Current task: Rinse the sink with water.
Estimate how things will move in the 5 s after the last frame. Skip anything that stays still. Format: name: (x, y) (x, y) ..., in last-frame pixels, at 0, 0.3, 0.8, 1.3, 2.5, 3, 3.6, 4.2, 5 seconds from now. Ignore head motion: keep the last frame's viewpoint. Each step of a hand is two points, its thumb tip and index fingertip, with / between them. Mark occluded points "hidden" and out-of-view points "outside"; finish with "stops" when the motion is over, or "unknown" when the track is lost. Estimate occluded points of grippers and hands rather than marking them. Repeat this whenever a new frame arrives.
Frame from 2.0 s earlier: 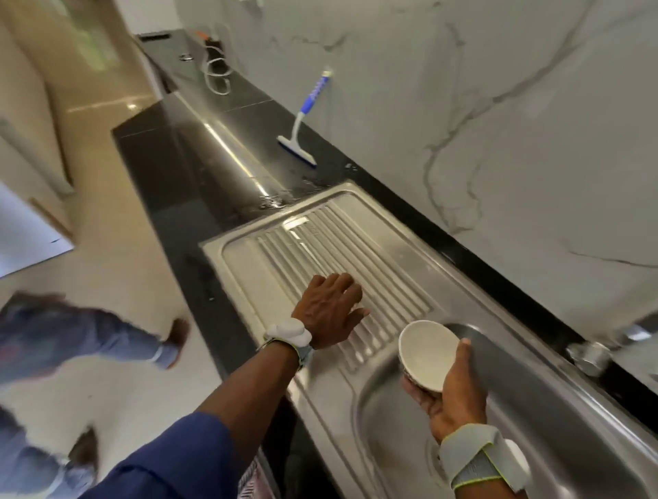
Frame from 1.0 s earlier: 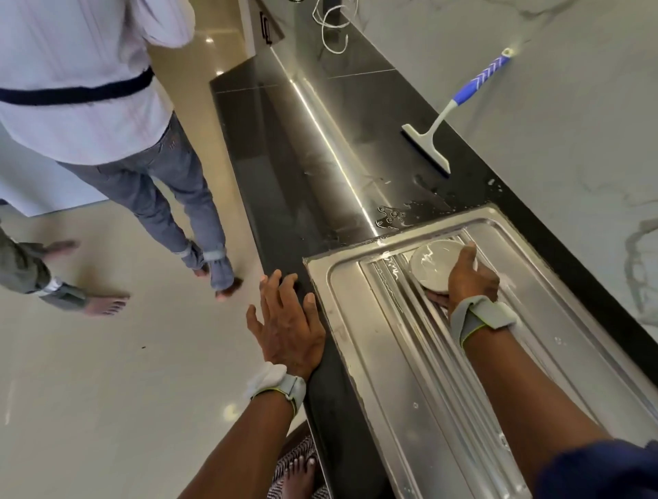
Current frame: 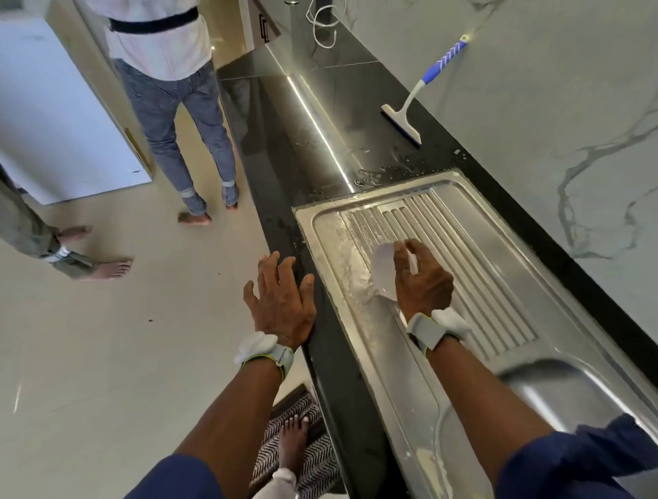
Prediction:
small white bowl: (389, 271) (432, 371) (543, 460) outside outside outside outside outside (578, 405)
left hand: (304, 276)/(290, 265) (341, 339)/(324, 317) (433, 404)/(418, 367) (648, 437)/outside outside outside outside outside (511, 342)/(491, 333)
right hand: (401, 240)/(406, 241) (441, 359)/(448, 334) (579, 450)/(575, 424) outside outside outside outside outside (642, 408)/(587, 401)

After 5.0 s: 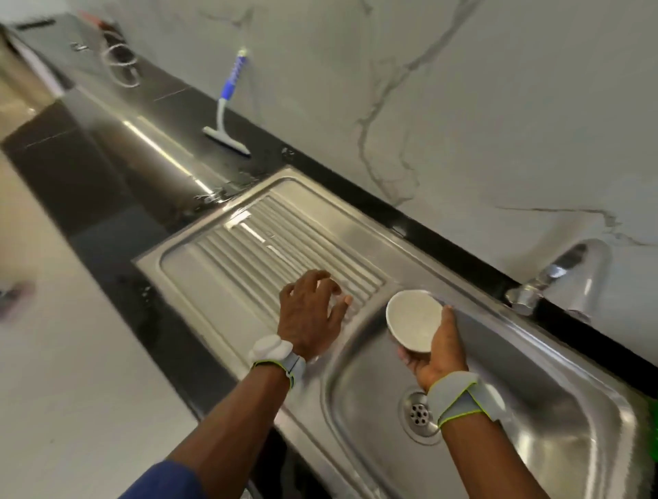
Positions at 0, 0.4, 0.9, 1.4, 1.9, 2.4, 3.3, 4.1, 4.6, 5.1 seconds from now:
small white bowl: (415, 321) (354, 259) (319, 214) (289, 206) (300, 247) (308, 292) (334, 409) (429, 391) (521, 368) (528, 346)
left hand: (351, 295)/(342, 294) (248, 312)/(234, 304) (243, 316)/(225, 300) (244, 314)/(225, 300) (244, 315)/(224, 304) (237, 313)/(222, 305) (237, 316)/(224, 308) (312, 312)/(310, 291) (503, 309)/(517, 287) (533, 295)/(524, 302)
right hand: (448, 303)/(423, 314) (377, 240)/(365, 261) (332, 195)/(320, 211) (292, 183)/(296, 195) (300, 226)/(308, 236) (309, 279)/(314, 264) (348, 401)/(331, 378) (434, 414)/(447, 383) (553, 368)/(536, 363) (590, 358)/(546, 345)

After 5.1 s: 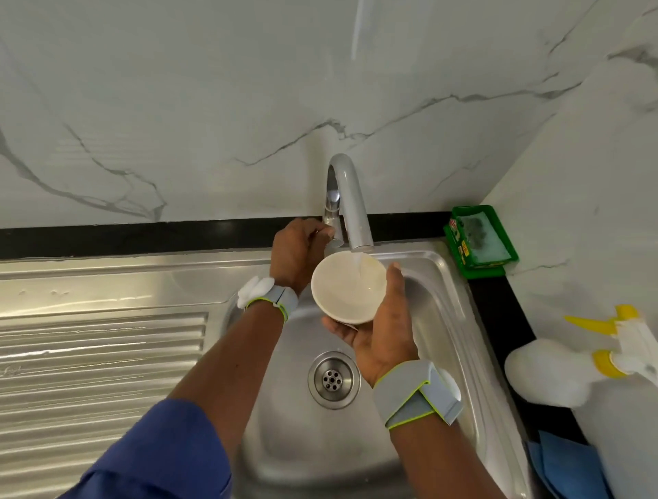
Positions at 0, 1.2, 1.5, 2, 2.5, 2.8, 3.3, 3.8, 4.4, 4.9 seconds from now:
small white bowl: (350, 288) (343, 296) (342, 297) (346, 297) (422, 326) (480, 374) (525, 463) outside outside outside
left hand: (328, 231)/(327, 240) (319, 234)/(319, 258) (320, 233)/(319, 258) (332, 232)/(320, 252) (342, 279)/(319, 290) (333, 358)/(322, 369) (342, 456)/(331, 467) outside outside outside
right hand: (390, 265)/(361, 273) (379, 276)/(348, 278) (377, 276)/(348, 279) (380, 278)/(350, 281) (458, 306)/(417, 310) (523, 363)/(476, 369) (581, 453)/(526, 443) outside/(555, 494) outside outside

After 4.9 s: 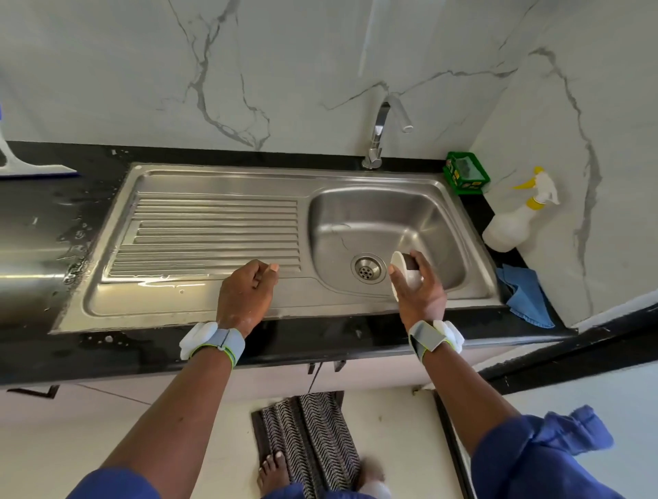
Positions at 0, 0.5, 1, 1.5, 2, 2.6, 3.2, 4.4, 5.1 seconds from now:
small white bowl: (405, 274) (407, 255) (408, 214) (399, 168) (390, 172) (388, 177) (387, 181) (419, 175) (434, 124)
left hand: (274, 263)/(274, 282) (311, 242)/(306, 257) (355, 194)/(352, 198) (385, 146)/(380, 145) (365, 158)/(360, 171) (364, 157)/(364, 170) (365, 155)/(365, 169) (377, 162)/(364, 165) (356, 174)/(346, 180)
right hand: (392, 264)/(411, 253) (421, 236)/(423, 236) (437, 204)/(417, 211) (422, 158)/(401, 167) (412, 159)/(393, 169) (410, 166)/(391, 174) (407, 169)/(390, 179) (441, 161)/(421, 170) (453, 94)/(441, 115)

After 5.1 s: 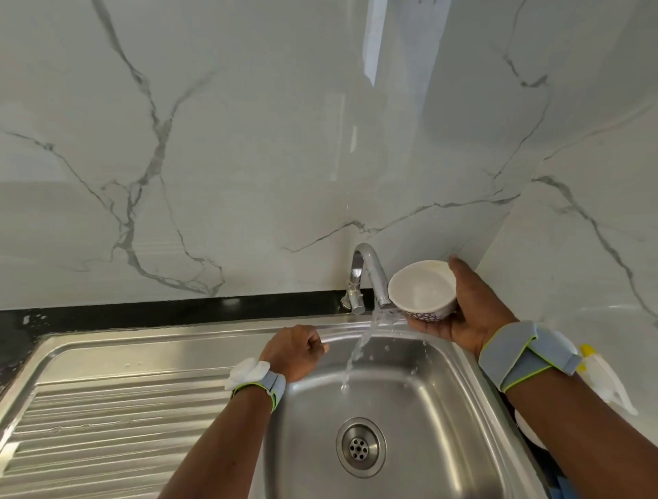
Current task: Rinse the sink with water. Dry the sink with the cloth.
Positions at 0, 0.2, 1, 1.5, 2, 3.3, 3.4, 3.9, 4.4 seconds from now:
small white bowl: (423, 290) (413, 271) (392, 231) (398, 250) (439, 324) (505, 352) stops
blue cloth: (564, 488) (564, 488) (564, 488) (564, 488) (564, 488) (564, 488) (564, 488) outside (481, 448)
left hand: (326, 341)/(314, 348) (322, 337)/(312, 345) (312, 339)/(303, 347) (315, 348)/(306, 358) (331, 367)/(321, 377) (372, 398)/(362, 402) (374, 403)/(364, 407) (401, 437)/(389, 441) (390, 398)/(383, 400)
right hand: (443, 256)/(431, 276) (432, 235)/(424, 256) (396, 197)/(398, 207) (392, 229)/(404, 220) (431, 325)/(448, 299) (485, 373)/(477, 381) (493, 411)/(485, 409) outside (492, 408)/(484, 413)

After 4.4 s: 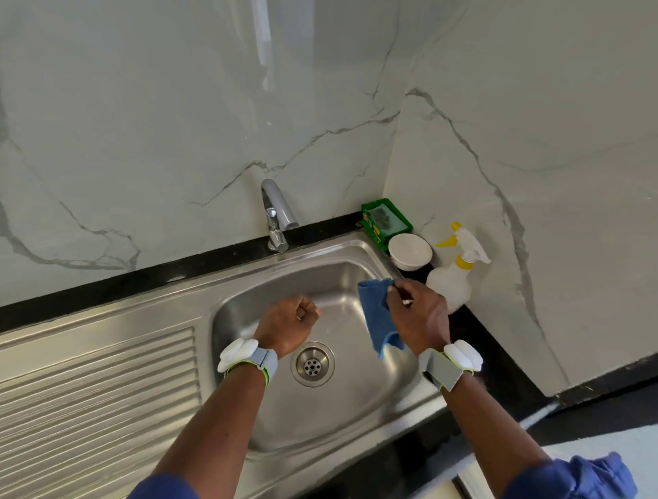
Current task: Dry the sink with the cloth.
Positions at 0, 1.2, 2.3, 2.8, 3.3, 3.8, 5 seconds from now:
blue cloth: (378, 313) (278, 260) (291, 271) (281, 259) (298, 262) (304, 281) (234, 364)
left hand: (317, 308)/(312, 312) (263, 249)/(266, 250) (280, 265)/(305, 274) (265, 241)/(261, 249) (274, 234)/(277, 242) (280, 265)/(283, 267) (228, 335)/(228, 336)
right hand: (392, 287)/(387, 294) (300, 255)/(288, 254) (290, 273)/(291, 274) (286, 255)/(284, 268) (298, 271)/(292, 271) (310, 269)/(302, 282) (280, 344)/(275, 331)

